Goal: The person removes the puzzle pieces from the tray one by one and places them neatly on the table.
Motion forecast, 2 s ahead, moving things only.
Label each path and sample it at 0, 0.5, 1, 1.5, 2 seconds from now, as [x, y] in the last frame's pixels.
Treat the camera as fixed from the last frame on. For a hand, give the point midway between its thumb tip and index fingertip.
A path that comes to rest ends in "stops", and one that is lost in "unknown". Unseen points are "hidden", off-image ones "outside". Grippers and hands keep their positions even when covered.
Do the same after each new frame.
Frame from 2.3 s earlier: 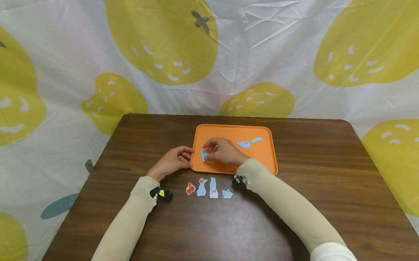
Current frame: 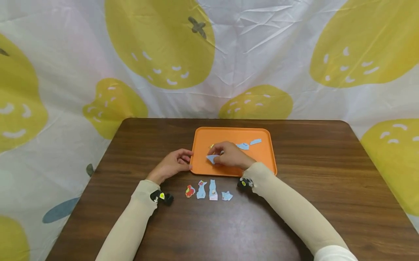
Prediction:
light blue triangular puzzle piece: [211, 159] [213, 154] [219, 156] [222, 159] [228, 164]
right hand: [214, 156] [216, 154] [220, 152] [224, 155] [230, 159]

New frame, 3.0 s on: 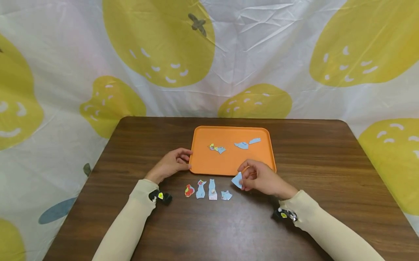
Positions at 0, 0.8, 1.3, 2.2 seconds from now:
light blue triangular puzzle piece: [237, 181] [238, 191] stops
right hand: [241, 175] [242, 185] [243, 181] [238, 167]

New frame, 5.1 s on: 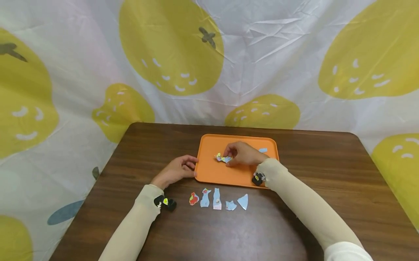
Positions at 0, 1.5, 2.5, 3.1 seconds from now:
blue puzzle piece with yellow and pink pattern: [223, 159] [233, 158] [243, 166] [250, 177]
right hand: [227, 159] [233, 154] [243, 161] [250, 171]

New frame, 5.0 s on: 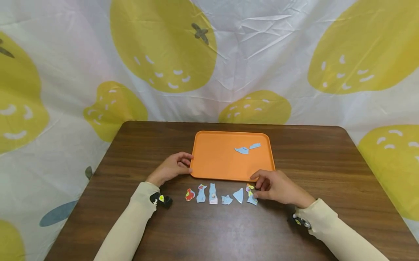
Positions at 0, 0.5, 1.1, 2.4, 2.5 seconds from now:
right hand: [252, 185] [251, 178] [248, 163] [241, 147] [241, 147]

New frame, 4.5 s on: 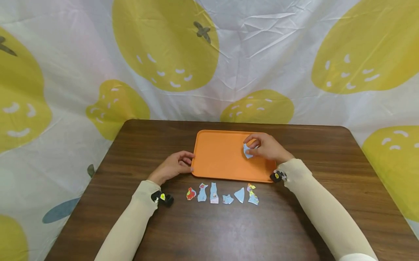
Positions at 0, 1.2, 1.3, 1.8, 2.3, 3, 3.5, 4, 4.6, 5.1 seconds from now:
light blue curved, tapered puzzle piece: [247, 151] [253, 159] [253, 161] [257, 169] [262, 180] [265, 195] [268, 199] stops
right hand: [245, 148] [253, 156] [254, 157] [257, 164] [262, 175] [265, 188] [266, 191] [267, 190] [265, 178] [264, 164]

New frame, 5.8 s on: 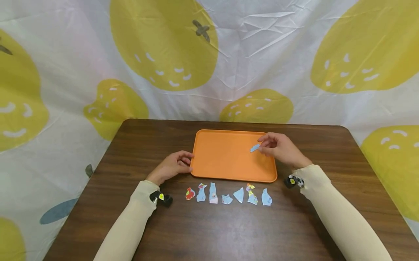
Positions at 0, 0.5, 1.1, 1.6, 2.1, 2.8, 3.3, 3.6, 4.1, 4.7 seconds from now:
narrow light blue strip puzzle piece: [255, 148] [254, 149] [254, 151] [254, 152] [256, 148] [259, 150] [261, 152] [263, 157] [268, 168] [272, 181]
right hand: [258, 146] [254, 144] [255, 148] [255, 150] [257, 148] [257, 146] [258, 149] [260, 153] [266, 163] [269, 176]

